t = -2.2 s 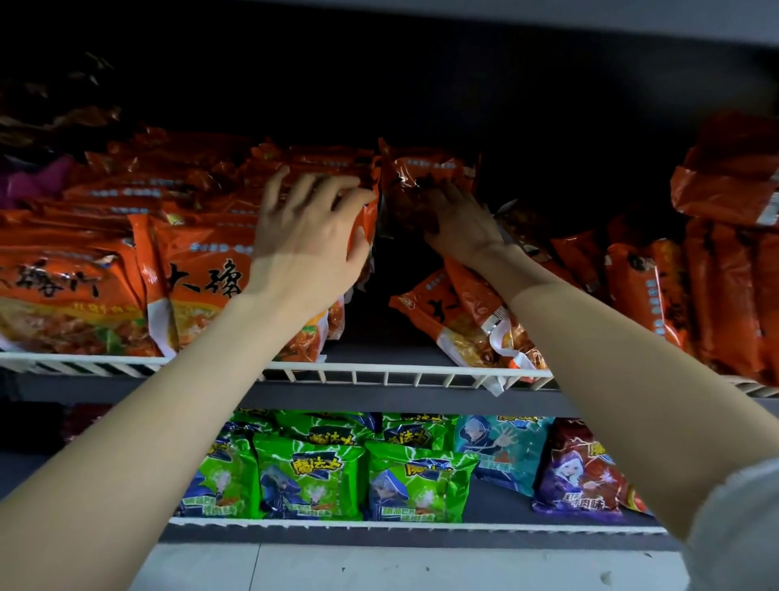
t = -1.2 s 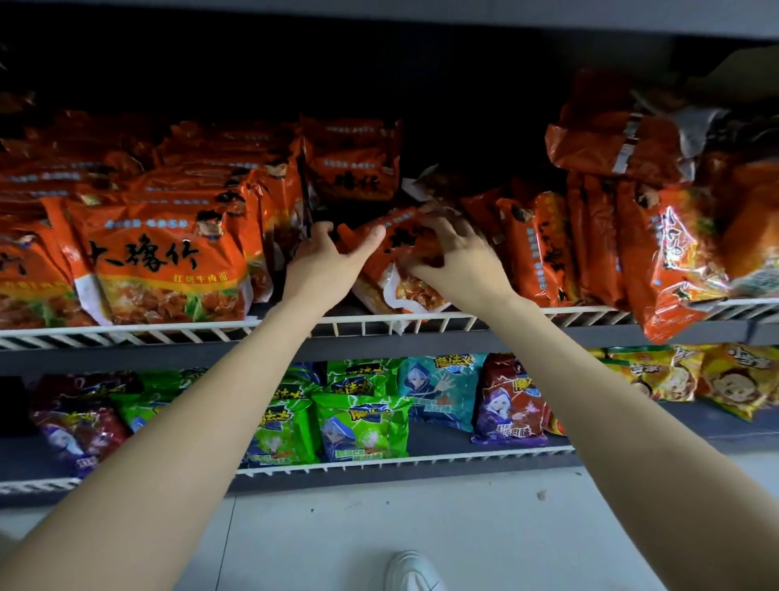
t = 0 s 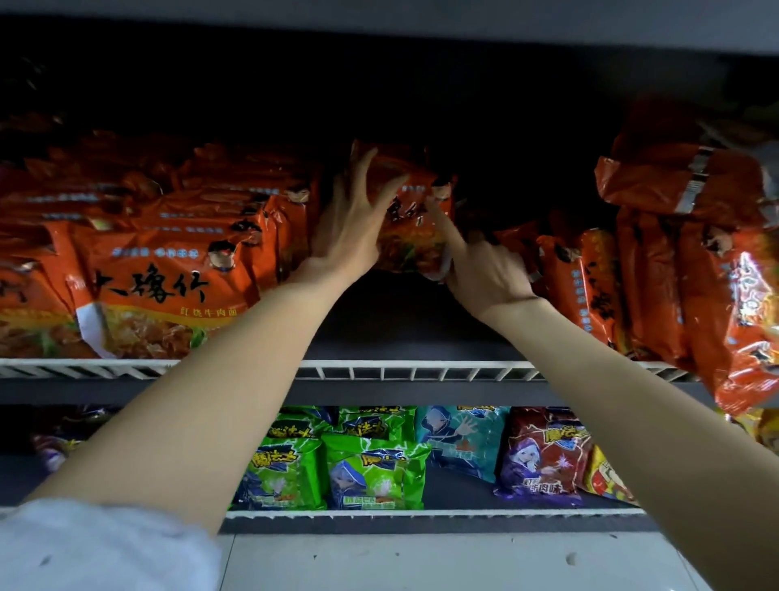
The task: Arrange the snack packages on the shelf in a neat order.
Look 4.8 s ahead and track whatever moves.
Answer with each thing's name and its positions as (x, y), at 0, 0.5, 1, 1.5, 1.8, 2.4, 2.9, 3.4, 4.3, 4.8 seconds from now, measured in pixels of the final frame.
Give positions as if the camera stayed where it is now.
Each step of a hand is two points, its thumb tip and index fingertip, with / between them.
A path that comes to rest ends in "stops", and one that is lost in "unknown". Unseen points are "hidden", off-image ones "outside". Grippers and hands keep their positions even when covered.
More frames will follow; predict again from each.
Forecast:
pair of orange noodle packets: (403, 224) (371, 205) (374, 209) (372, 209) (373, 206) (374, 205) (374, 200) (374, 200) hidden hidden
pair of orange noodle packets: (469, 233) (469, 233) (469, 237) (459, 241) (460, 245) (461, 250) (474, 252) (452, 247) (419, 247) (388, 218)
left hand: (361, 234)/(403, 167) (368, 253)/(363, 169) (348, 256)/(385, 182) (359, 253)/(383, 181) (359, 257)/(373, 191) (375, 254)/(406, 197) (442, 253)/(420, 241) (429, 236)/(433, 207) (365, 262)/(343, 190) (361, 256)/(326, 164)
right hand: (459, 255)/(439, 190) (383, 245)/(402, 192) (461, 271)/(418, 233) (431, 261)/(422, 237) (438, 267)/(411, 230) (441, 291)/(425, 258) (475, 293)/(462, 240) (461, 300)/(482, 240) (444, 278)/(526, 216) (392, 260)/(465, 191)

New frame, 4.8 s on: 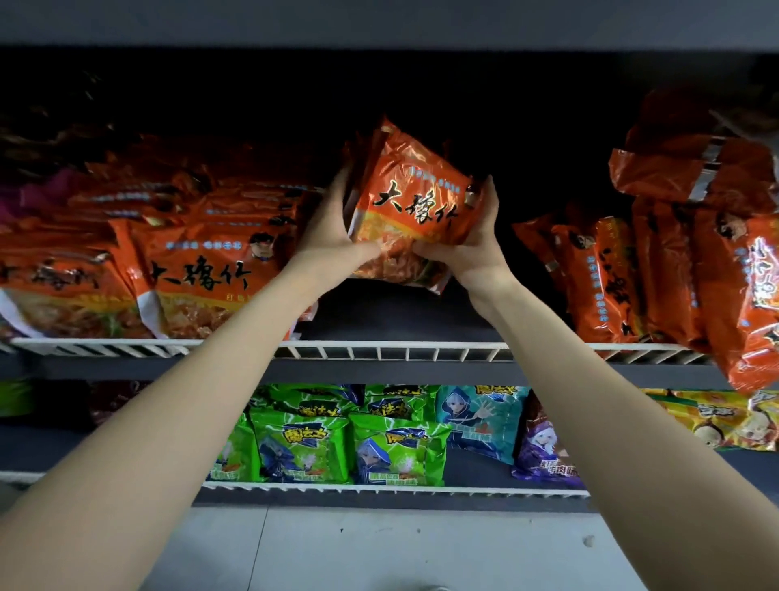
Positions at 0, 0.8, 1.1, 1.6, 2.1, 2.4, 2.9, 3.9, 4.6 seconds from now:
orange noodle packet: (696, 180) (696, 180) (696, 180) (696, 180) (696, 180) (696, 180) (696, 180) (620, 180) (497, 228)
orange noodle packet: (706, 147) (706, 147) (706, 147) (706, 147) (706, 147) (706, 147) (706, 147) (706, 151) (555, 209)
orange noodle packet: (710, 117) (710, 117) (710, 117) (710, 117) (710, 117) (710, 117) (710, 117) (729, 133) (571, 222)
orange noodle packet: (599, 278) (599, 278) (599, 278) (599, 278) (599, 278) (599, 278) (591, 272) (592, 295) (592, 295)
left hand: (387, 246)/(354, 160) (387, 248)/(396, 174) (383, 254)/(395, 176) (376, 246)/(393, 172) (428, 237)/(422, 188) (571, 257)/(534, 221) (609, 282)/(542, 229) (639, 160)/(555, 143) (484, 197)/(433, 227)
right hand: (415, 250)/(484, 183) (424, 235)/(472, 159) (430, 241)/(469, 164) (419, 241)/(445, 162) (465, 252)/(462, 210) (642, 320)/(623, 298) (662, 320)/(670, 279) (672, 209)/(678, 157) (533, 290)/(513, 238)

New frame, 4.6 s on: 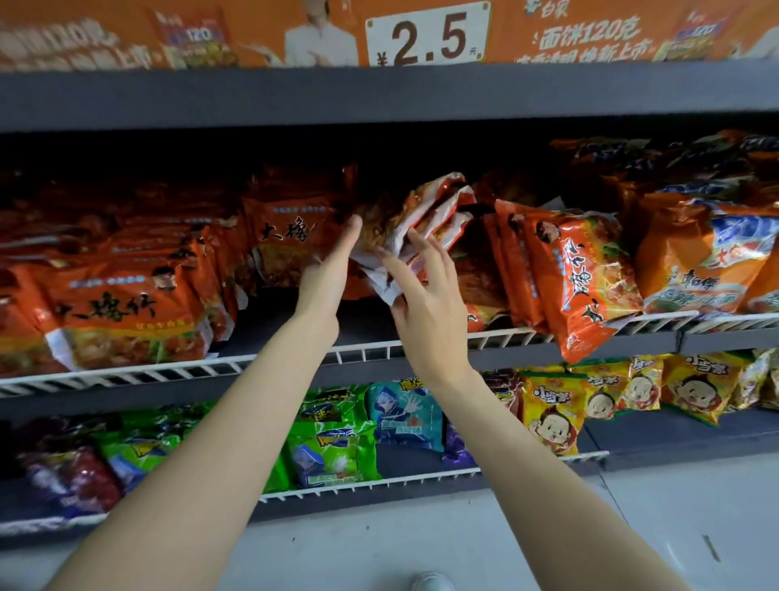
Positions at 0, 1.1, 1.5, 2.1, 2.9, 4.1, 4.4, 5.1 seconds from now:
orange noodle packet: (380, 244) (285, 231) (289, 220) (292, 242) (312, 252) (301, 251) (300, 251) hidden
orange noodle packet: (416, 225) (393, 245) (393, 245) (393, 245) (405, 258) (406, 280) (396, 274) (287, 250)
orange noodle packet: (441, 234) (434, 263) stops
left hand: (357, 220)/(331, 246) (261, 259)/(206, 206) (268, 268)/(246, 188) (296, 289)/(312, 221) (303, 296)/(330, 239) (356, 262)/(339, 237) (315, 268)/(314, 234) (271, 242)/(250, 187)
right hand: (410, 294)/(386, 252) (342, 292)/(343, 238) (304, 271)/(298, 223) (350, 304)/(324, 260) (406, 307)/(432, 274) (425, 258)/(464, 199) (416, 245)/(446, 208) (343, 279)/(350, 258)

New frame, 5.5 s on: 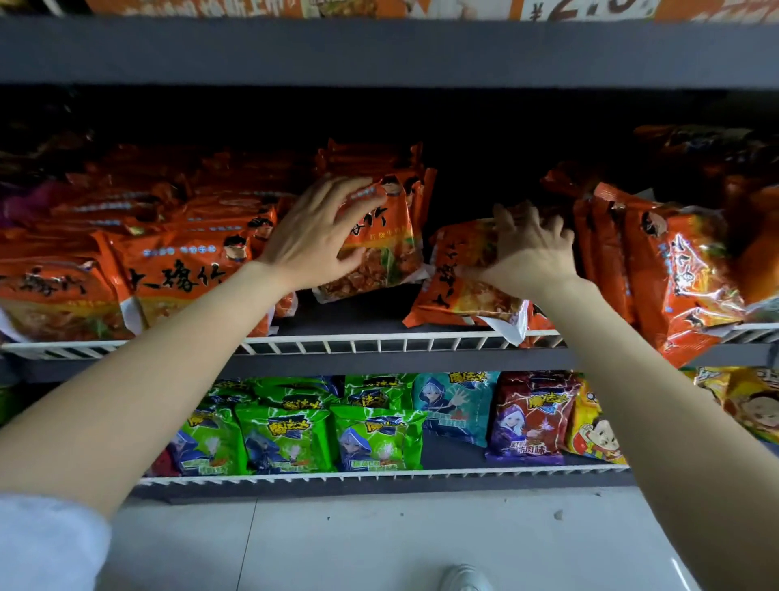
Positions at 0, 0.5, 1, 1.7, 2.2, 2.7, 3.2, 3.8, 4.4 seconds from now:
orange noodle packet: (368, 240) (374, 243) (336, 258) hidden hidden hidden hidden hidden hidden
orange noodle packet: (472, 278) (519, 279) (418, 225) (361, 259) (369, 262) (367, 262) (367, 258) (367, 254) (380, 259)
left hand: (366, 245)/(373, 192) (367, 258)/(385, 209) (329, 193)/(344, 132) (358, 283)/(365, 188) (364, 283)/(353, 191) (364, 280)/(355, 195) (339, 291)/(349, 194) (369, 280)/(350, 182) (376, 252)/(375, 214)
right hand: (459, 266)/(502, 199) (562, 221)/(580, 197) (448, 256)/(471, 221) (375, 279)/(407, 209) (360, 192)/(388, 165) (364, 198)/(372, 175) (395, 285)/(394, 201) (388, 280)/(391, 187) (445, 266)/(447, 220)

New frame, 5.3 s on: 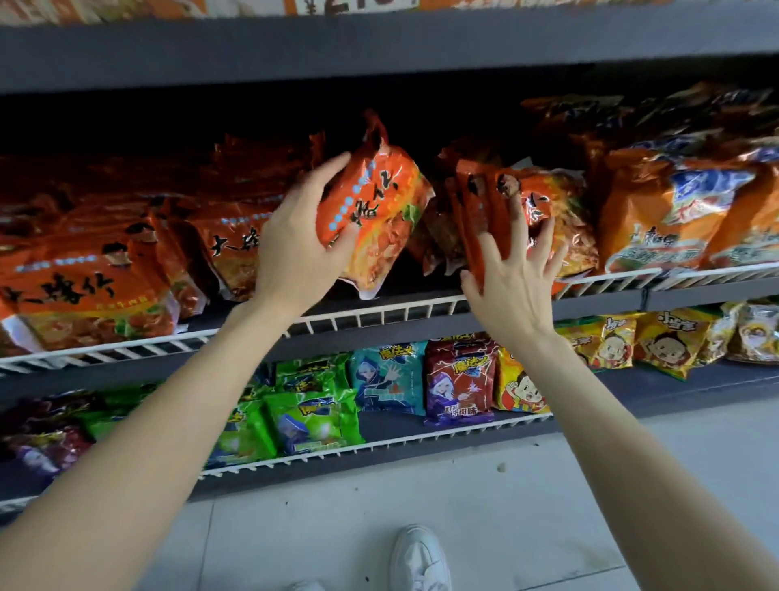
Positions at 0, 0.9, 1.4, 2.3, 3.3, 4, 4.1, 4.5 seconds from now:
orange noodle packet: (375, 217) (262, 265) (252, 268) (252, 268) hidden hidden hidden hidden
orange noodle packet: (548, 225) (540, 236) (540, 236) (474, 225) (262, 259) (252, 271) stops
left hand: (355, 223)/(344, 155) (265, 273)/(252, 202) (316, 260)/(320, 209) (467, 268)/(423, 241) (243, 297)/(211, 223) (278, 253)/(266, 211) (281, 245)/(275, 210) (250, 254)/(238, 211)
right hand: (471, 271)/(484, 241) (300, 262)/(309, 221) (378, 258)/(374, 231) (502, 268)/(499, 246) (291, 273)/(338, 240) (275, 268)/(318, 252) (276, 263)/(335, 241) (272, 264)/(300, 227)

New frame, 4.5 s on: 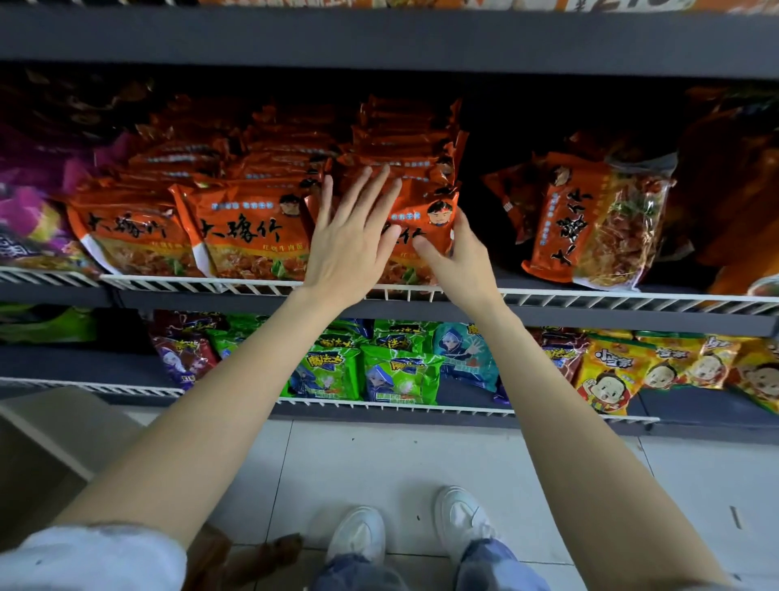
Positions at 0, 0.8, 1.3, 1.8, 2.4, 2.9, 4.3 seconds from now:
orange noodle packet: (599, 222) (599, 222) (599, 222) (599, 222) (600, 223) (607, 226) (560, 228)
left hand: (400, 223)/(392, 180) (389, 225)/(354, 168) (396, 229)/(362, 178) (519, 269)/(549, 223) (581, 245)/(546, 188) (609, 229)/(609, 168) (477, 210)/(464, 179)
right hand: (416, 234)/(440, 201) (414, 229)/(449, 165) (421, 227)/(448, 165) (561, 253)/(556, 231) (601, 252)/(666, 190) (601, 233)/(662, 164) (570, 237)/(574, 193)

